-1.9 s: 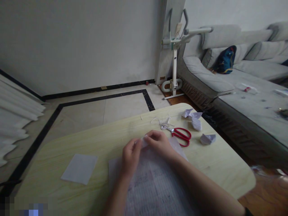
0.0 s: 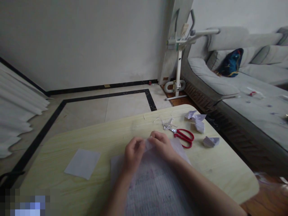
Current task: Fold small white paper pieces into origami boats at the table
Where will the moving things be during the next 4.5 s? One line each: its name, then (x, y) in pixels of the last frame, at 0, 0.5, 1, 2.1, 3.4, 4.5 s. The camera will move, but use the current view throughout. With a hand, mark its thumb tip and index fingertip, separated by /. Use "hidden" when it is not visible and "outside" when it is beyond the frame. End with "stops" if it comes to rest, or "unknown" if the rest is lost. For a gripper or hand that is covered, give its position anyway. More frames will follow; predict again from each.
small folded white paper: (148, 143) (147, 142) (147, 141) (144, 137) (145, 142) (146, 143)
left hand: (145, 141)/(145, 144) (143, 141)/(144, 143) (142, 140)/(142, 143) (140, 140)/(138, 140) (143, 142)/(145, 139) (144, 143)/(147, 140)
right hand: (149, 138)/(153, 144) (147, 138)/(150, 146) (145, 142)/(144, 148) (148, 138)/(150, 142) stops

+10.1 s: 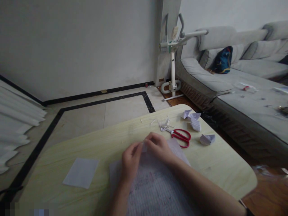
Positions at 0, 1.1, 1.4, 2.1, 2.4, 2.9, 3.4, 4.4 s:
small folded white paper: (144, 147) (144, 146) (144, 146) (145, 149) (160, 153) (163, 147) (141, 142) (144, 140)
left hand: (142, 144)/(144, 145) (141, 144)/(143, 144) (142, 144)/(144, 144) (144, 147)/(146, 146) (141, 163)/(144, 162) (141, 158)/(144, 159) (138, 140)/(141, 142) (140, 142)/(142, 143)
right hand: (146, 141)/(147, 144) (145, 139)/(145, 141) (144, 141)/(144, 143) (147, 144)/(146, 144) (159, 151)/(158, 152) (164, 141)/(163, 143) (142, 137)/(140, 138) (142, 138)/(141, 140)

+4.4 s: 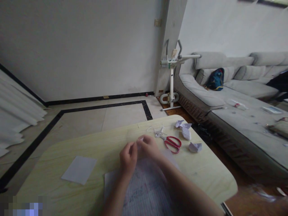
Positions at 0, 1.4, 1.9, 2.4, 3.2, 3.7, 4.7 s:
left hand: (136, 144)/(138, 146) (133, 144)/(134, 147) (133, 144)/(134, 148) (133, 143)/(132, 143) (135, 143)/(134, 140) (136, 145)/(133, 146) (136, 144)/(136, 145)

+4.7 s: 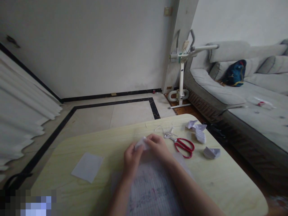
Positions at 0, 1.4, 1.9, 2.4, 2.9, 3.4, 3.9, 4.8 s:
right hand: (144, 139)/(146, 144) (144, 143)/(146, 146) (144, 140)/(146, 144) (144, 140)/(147, 145) (143, 142)/(145, 148) (143, 142)/(145, 147) (143, 141)/(147, 147) (146, 144)/(150, 149)

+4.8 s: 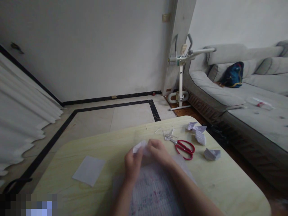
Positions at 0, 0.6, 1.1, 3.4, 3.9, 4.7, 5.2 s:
small folded white paper: (141, 148) (144, 148) (146, 151) (153, 144) (153, 143) (151, 149) (147, 149)
right hand: (147, 147)/(151, 151) (148, 144)/(152, 150) (148, 145)/(152, 151) (153, 138)/(154, 138) (154, 137)/(155, 138) (150, 141)/(150, 143) (147, 146)/(149, 147)

